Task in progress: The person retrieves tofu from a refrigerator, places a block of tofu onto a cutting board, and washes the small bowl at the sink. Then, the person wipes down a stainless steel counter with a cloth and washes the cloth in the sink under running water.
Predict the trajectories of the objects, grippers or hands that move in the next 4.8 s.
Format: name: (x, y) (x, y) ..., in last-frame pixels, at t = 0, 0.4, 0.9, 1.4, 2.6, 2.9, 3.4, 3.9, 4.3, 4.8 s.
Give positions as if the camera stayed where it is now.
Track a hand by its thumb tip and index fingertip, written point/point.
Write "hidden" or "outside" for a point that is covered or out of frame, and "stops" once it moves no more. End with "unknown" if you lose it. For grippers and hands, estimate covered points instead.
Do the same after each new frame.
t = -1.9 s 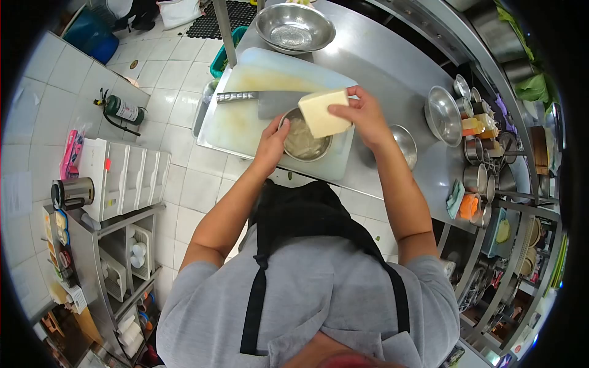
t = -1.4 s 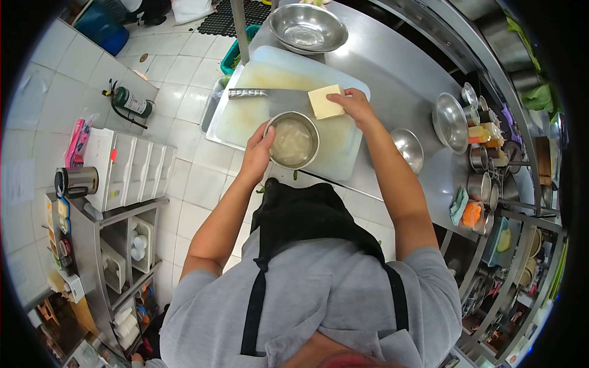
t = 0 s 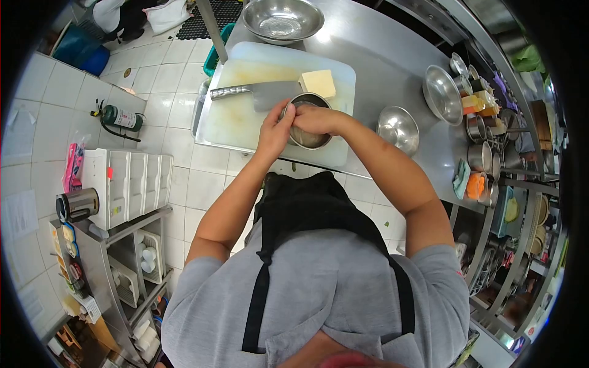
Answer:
small straight-sided steel bowl: (309, 122) (311, 123) (311, 123) (327, 129) (327, 148) (248, 178) (148, 193) (118, 146) (107, 97) (147, 49)
handful of pale food strips: (310, 138) (308, 139) (310, 138) (323, 134) (388, 135) (388, 135) hidden hidden hidden hidden
left hand: (292, 104)/(291, 98) (293, 104)/(291, 100) (293, 103)/(295, 103) (314, 101)/(320, 110) (303, 136)/(309, 132) (214, 174)/(219, 164) (125, 193)/(134, 182) (99, 148)/(108, 144) (93, 94)/(102, 92) (123, 48)/(132, 49)
right hand: (290, 116)/(288, 117) (291, 123)/(289, 123) (300, 129)/(297, 133) (321, 152)/(316, 134) (397, 122)/(400, 117) (387, 125)/(391, 121) (251, 92)/(252, 91) (126, 110)/(124, 102) (114, 88)/(122, 92) (152, 47)/(152, 54)

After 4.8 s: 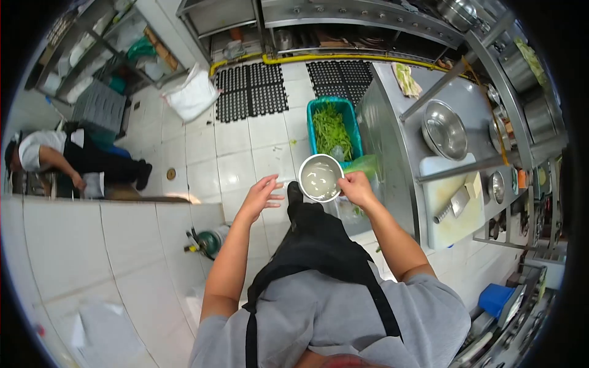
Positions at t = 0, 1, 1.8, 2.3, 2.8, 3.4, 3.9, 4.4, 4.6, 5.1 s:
small straight-sided steel bowl: (321, 178) (253, 26) outside outside outside outside outside outside outside outside
left hand: (270, 178)/(272, 174) (198, 92)/(201, 97) outside outside outside outside outside outside outside outside
right hand: (338, 178)/(339, 187) (267, 20)/(270, 27) outside outside outside outside outside outside outside outside

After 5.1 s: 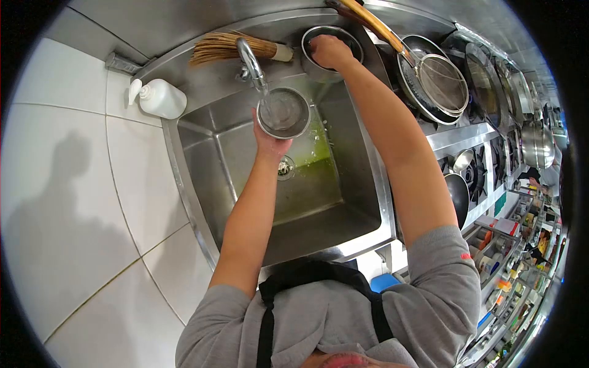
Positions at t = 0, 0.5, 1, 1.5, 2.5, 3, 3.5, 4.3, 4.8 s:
small straight-sided steel bowl: (283, 113) (269, 115) (268, 116) (265, 122) (273, 130) (284, 121) (263, 127) (270, 124) (264, 132)
blue-grey sponge: hidden (317, 51) (312, 65) (296, 96) (273, 144) (326, 84) (268, 130) (334, 60) (334, 60)
left hand: (256, 106)/(276, 96) (242, 114)/(262, 100) (234, 113)/(257, 101) (237, 117)/(259, 110) (249, 124)/(264, 117) (300, 131)/(265, 104) (283, 135)/(239, 101) (240, 122)/(270, 125) (201, 189)/(186, 179)
right hand: (316, 51)/(314, 44) (324, 47)/(330, 44) (318, 68)/(326, 57) (262, 134)/(259, 122) (271, 149)/(274, 140) (323, 91)/(328, 81) (274, 130)/(267, 113) (287, 146)/(272, 139) (290, 140)/(282, 139)

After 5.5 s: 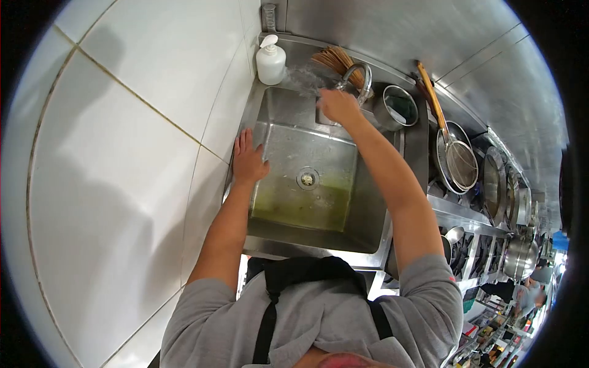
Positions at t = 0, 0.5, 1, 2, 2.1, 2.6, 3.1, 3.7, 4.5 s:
small straight-sided steel bowl: (329, 109) (340, 129) (336, 151) (338, 145) (337, 143) (343, 191) (358, 243) (266, 366) (219, 344)
curved chrome faucet: (359, 78) (359, 78) (359, 78) (359, 78) (359, 78) (346, 80) (362, 93) (366, 110) hidden
left hand: (267, 158)/(261, 143) (268, 150)/(264, 133) (277, 124)/(277, 107) (343, 116)/(346, 128) (346, 111)/(346, 123) (342, 96)/(329, 81) (340, 128)/(346, 120) (341, 226)/(344, 218) (336, 333)/(340, 327)
right hand: (321, 104)/(327, 99) (340, 146)/(338, 141) (342, 155)/(344, 148) (364, 136)/(348, 137) (360, 135)/(344, 137) (361, 195)/(347, 194) (377, 245)/(367, 241) (272, 366)/(267, 363) (221, 344)/(216, 341)

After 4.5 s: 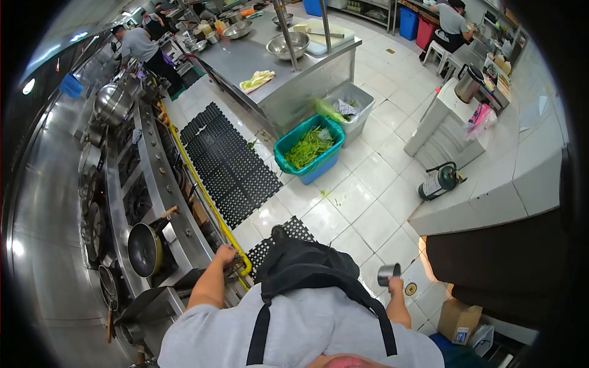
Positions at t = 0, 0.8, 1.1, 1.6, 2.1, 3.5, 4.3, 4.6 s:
small straight-sided steel bowl: (389, 274) (364, 252) (337, 239) (337, 151) (281, 160) (253, 183) (273, 102) (253, 77)
green-stained white cloth: (257, 81) (257, 81) (261, 77) (235, 70) (214, 54) (263, 64) (229, 69) (223, 69)
left hand: (238, 248)/(234, 249) (249, 98)/(251, 88) (260, 82)/(265, 72) (237, 68)/(236, 62) (218, 50)/(216, 47) (257, 65)/(263, 57) (220, 58)/(227, 59) (215, 58)/(221, 59)
right hand: (387, 274)/(388, 279) (362, 249)/(361, 255) (337, 240)/(338, 245) (334, 149)/(334, 154) (285, 163)/(287, 172) (255, 190)/(254, 196) (256, 102)/(259, 102) (243, 75)/(244, 74)

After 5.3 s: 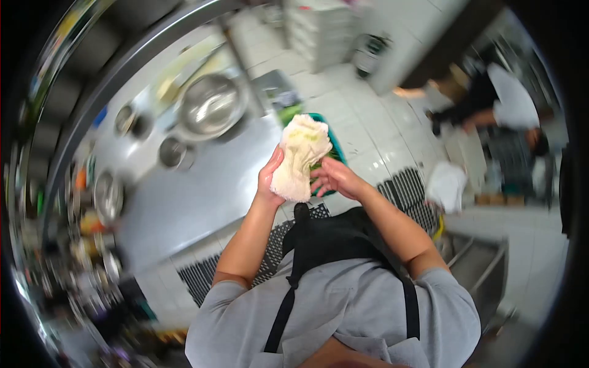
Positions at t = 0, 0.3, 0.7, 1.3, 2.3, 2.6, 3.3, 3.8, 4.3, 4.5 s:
green-stained white cloth: (300, 156) (450, 179) (498, 248) (510, 281) (505, 306) (498, 311) (486, 326) (487, 315) stops
left hand: (283, 148)/(295, 137) (453, 165)/(458, 169) (503, 237)/(505, 234) (515, 276)/(509, 279) (505, 317)/(505, 317) (501, 317)/(499, 317) (487, 323)/(484, 324) (490, 325)/(488, 321) (492, 325)/(490, 320) (487, 317)/(486, 315)
right hand: (323, 161)/(310, 160) (457, 185)/(452, 180) (500, 260)/(502, 256) (515, 293)/(514, 291) (483, 324)/(479, 322) (483, 326)/(478, 325) (488, 335)/(488, 332) (483, 326)/(485, 321) (489, 320)/(487, 319) (487, 327)/(486, 326)

